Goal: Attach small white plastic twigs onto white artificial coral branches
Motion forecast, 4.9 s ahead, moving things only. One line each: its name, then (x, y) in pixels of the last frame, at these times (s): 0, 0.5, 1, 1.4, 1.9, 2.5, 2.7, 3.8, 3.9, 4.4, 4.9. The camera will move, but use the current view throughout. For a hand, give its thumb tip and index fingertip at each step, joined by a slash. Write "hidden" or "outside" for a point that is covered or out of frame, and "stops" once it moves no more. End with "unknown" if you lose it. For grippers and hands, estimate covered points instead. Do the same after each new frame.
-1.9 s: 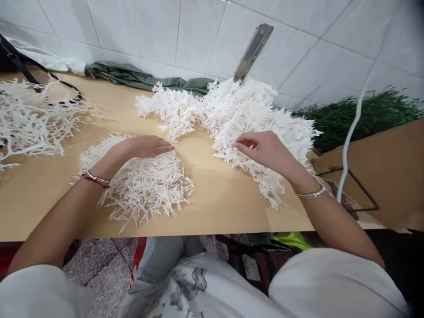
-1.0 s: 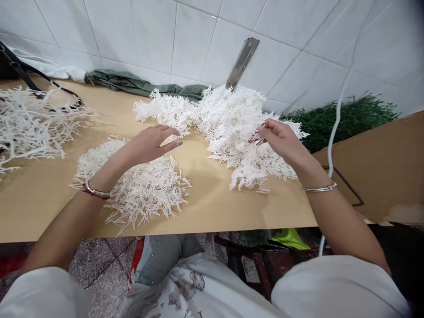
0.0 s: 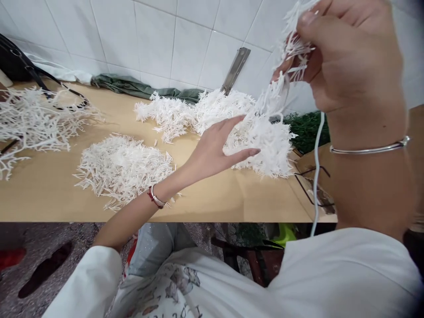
white plastic coral branch: (278, 88) (248, 170) (235, 167) (253, 171) (272, 271) (210, 276) (208, 262) (183, 227) (182, 226) (181, 218) (187, 211)
left hand: (259, 152)/(254, 123) (234, 152)/(232, 156) (234, 142)/(223, 153) (255, 160)/(242, 165) (256, 269)/(257, 266) (210, 260)/(219, 248) (205, 258)/(219, 256) (164, 216)/(177, 219) (168, 215)/(176, 220) (174, 204)/(176, 213) (178, 202)/(181, 208)
right hand: (291, 26)/(298, 40) (257, 116)/(240, 107) (235, 195)/(251, 134) (251, 173)/(259, 161) (289, 253)/(286, 245) (268, 290)/(262, 285) (250, 257)/(239, 244) (195, 206)/(197, 207) (195, 205)/(196, 206) (185, 201)/(192, 207) (184, 205)/(186, 208)

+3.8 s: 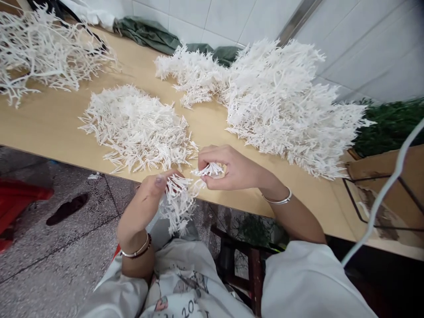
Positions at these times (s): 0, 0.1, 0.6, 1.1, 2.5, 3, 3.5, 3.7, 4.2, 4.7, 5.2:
white plastic coral branch: (184, 194) (183, 194) (185, 184) (194, 180) (238, 211) (327, 220) (286, 177) (275, 166) (248, 161) (234, 158) (231, 158)
small white plastic twig: hidden hidden hidden hidden hidden hidden hidden hidden hidden (213, 179) (179, 167)
left hand: (162, 174)/(179, 186) (167, 175)/(178, 188) (178, 165)/(179, 178) (185, 166)/(187, 176) (202, 194)/(208, 177) (191, 157)/(201, 125) (213, 148)/(214, 132) (229, 149)/(230, 139) (232, 163)/(222, 176) (217, 172)/(208, 188) (180, 154)/(181, 176)
right hand: (205, 176)/(207, 176) (204, 175)/(206, 176) (194, 164)/(201, 176) (191, 171)/(193, 177) (272, 229)/(265, 241) (391, 237)/(352, 247) unknown

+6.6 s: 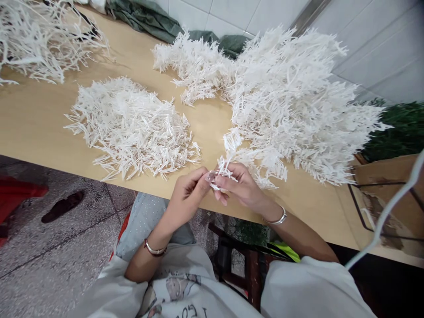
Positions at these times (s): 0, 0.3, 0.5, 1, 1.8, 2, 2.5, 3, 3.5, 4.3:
white plastic coral branch: (237, 163) (241, 163) (246, 166) (245, 161) (244, 165) (243, 166) (235, 162) (231, 174) (231, 163) (238, 161)
left hand: (213, 175)/(213, 195) (208, 175)/(201, 191) (190, 159)/(185, 182) (169, 120)/(169, 120) (225, 169)/(231, 161) (226, 175)/(229, 173) (215, 168)/(216, 171) (204, 161)/(211, 174) (176, 131)/(172, 130) (227, 186)/(208, 174)
right hand: (216, 179)/(215, 187) (223, 184)/(228, 195) (222, 183)/(228, 193) (208, 175)/(212, 181) (246, 178)/(222, 186) (247, 175)/(225, 189) (221, 173)/(225, 182) (222, 180)/(229, 189) (222, 169)/(226, 181) (215, 177)/(224, 184)

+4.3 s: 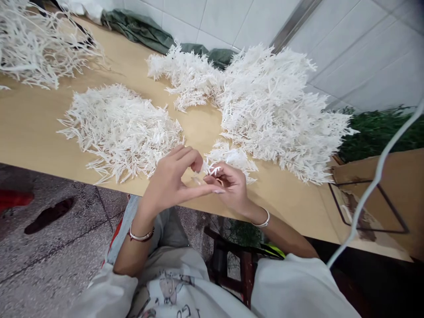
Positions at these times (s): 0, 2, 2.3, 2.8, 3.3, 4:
small white plastic twig: hidden (201, 190) (201, 214) hidden hidden hidden
left hand: (216, 187)/(198, 175) (204, 174)/(196, 187) (202, 189)/(195, 214) (155, 129)/(154, 140) (157, 128)/(142, 133) (159, 114)/(138, 140)
right hand: (205, 179)/(214, 185) (215, 186)/(222, 201) (230, 176)/(236, 192) (225, 177)/(218, 195) (223, 170)/(216, 189) (222, 168)/(216, 186)

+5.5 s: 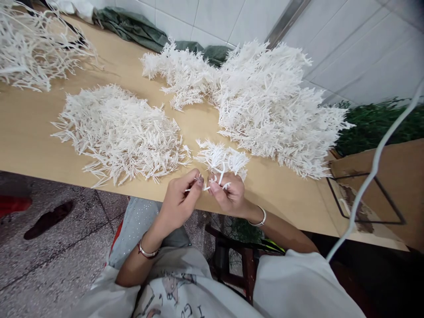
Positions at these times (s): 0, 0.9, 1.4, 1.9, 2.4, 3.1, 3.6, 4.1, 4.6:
white plastic coral branch: (221, 163) (224, 163) (218, 168) (229, 165) (258, 158) (280, 150) (291, 158) (279, 156) (286, 177)
left hand: (203, 181)/(193, 194) (185, 171)/(176, 190) (141, 116)/(123, 138) (202, 164)/(215, 141) (221, 200)/(229, 188) (212, 184)/(220, 149) (276, 135)/(272, 146) (273, 122)/(271, 134) (268, 146)/(266, 158)
right hand: (209, 183)/(221, 198) (222, 180)/(230, 197) (211, 206)/(232, 216) (233, 195)/(234, 217) (296, 167)/(272, 185) (345, 131)/(304, 163) outside/(332, 144) (329, 97)/(302, 100) (374, 113)/(278, 116)

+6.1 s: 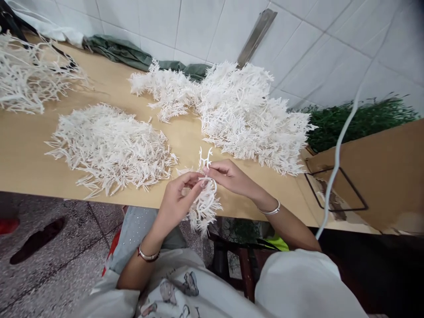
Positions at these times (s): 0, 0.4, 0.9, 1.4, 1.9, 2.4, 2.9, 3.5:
white plastic coral branch: (204, 194) (198, 197) (201, 200) (201, 199) (196, 201) (196, 202) (206, 218) (205, 202)
left hand: (205, 181)/(206, 180) (196, 177)/(194, 188) (188, 179)/(179, 188) (193, 182)/(191, 197) (182, 178)/(184, 190) (192, 189)/(191, 198) (194, 191)/(186, 206) (170, 153)/(164, 167)
right hand: (202, 167)/(220, 180) (195, 169)/(204, 181) (203, 178)/(211, 185) (193, 185)/(209, 189) (194, 188)/(188, 181) (191, 192)/(191, 191) (200, 199)/(211, 201) (204, 173)/(210, 181)

